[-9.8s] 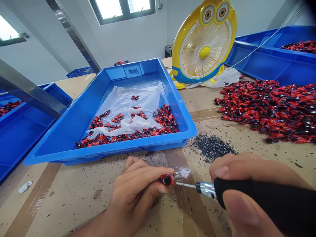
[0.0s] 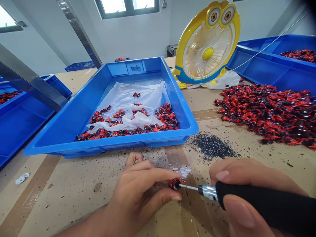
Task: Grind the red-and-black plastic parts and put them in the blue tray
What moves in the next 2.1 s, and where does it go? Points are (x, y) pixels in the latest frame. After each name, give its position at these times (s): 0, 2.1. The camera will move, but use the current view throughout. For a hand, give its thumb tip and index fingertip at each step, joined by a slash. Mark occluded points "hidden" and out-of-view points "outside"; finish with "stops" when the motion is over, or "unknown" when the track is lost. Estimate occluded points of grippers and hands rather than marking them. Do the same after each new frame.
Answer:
black rotary grinder with flexible shaft: (262, 205) outside
small red-and-black plastic part: (175, 184) (136, 111)
left hand: (184, 191)/(180, 179) (140, 108)/(136, 106)
right hand: (220, 192)/(218, 183) outside/(254, 136)

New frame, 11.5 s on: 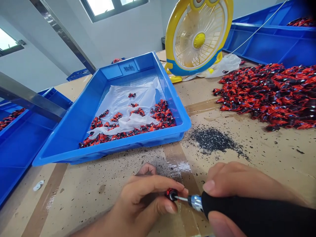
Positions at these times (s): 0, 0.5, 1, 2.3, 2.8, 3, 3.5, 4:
black rotary grinder with flexible shaft: (252, 216) (243, 216) (240, 215) (239, 207) (239, 206) (238, 208) (265, 212) (266, 207)
left hand: (185, 208)/(188, 194) (183, 206)/(186, 193) (185, 208)/(186, 195) (179, 202)/(183, 192) (181, 201)/(184, 192) (180, 203)/(184, 193) (183, 209)/(183, 194) (183, 213)/(178, 194)
right hand: (205, 203)/(205, 197) (175, 215)/(190, 183) (194, 201)/(200, 198) (193, 192)/(197, 188) (196, 190)/(197, 192) (196, 192)/(198, 195) (184, 196)/(200, 173) (198, 198)/(213, 175)

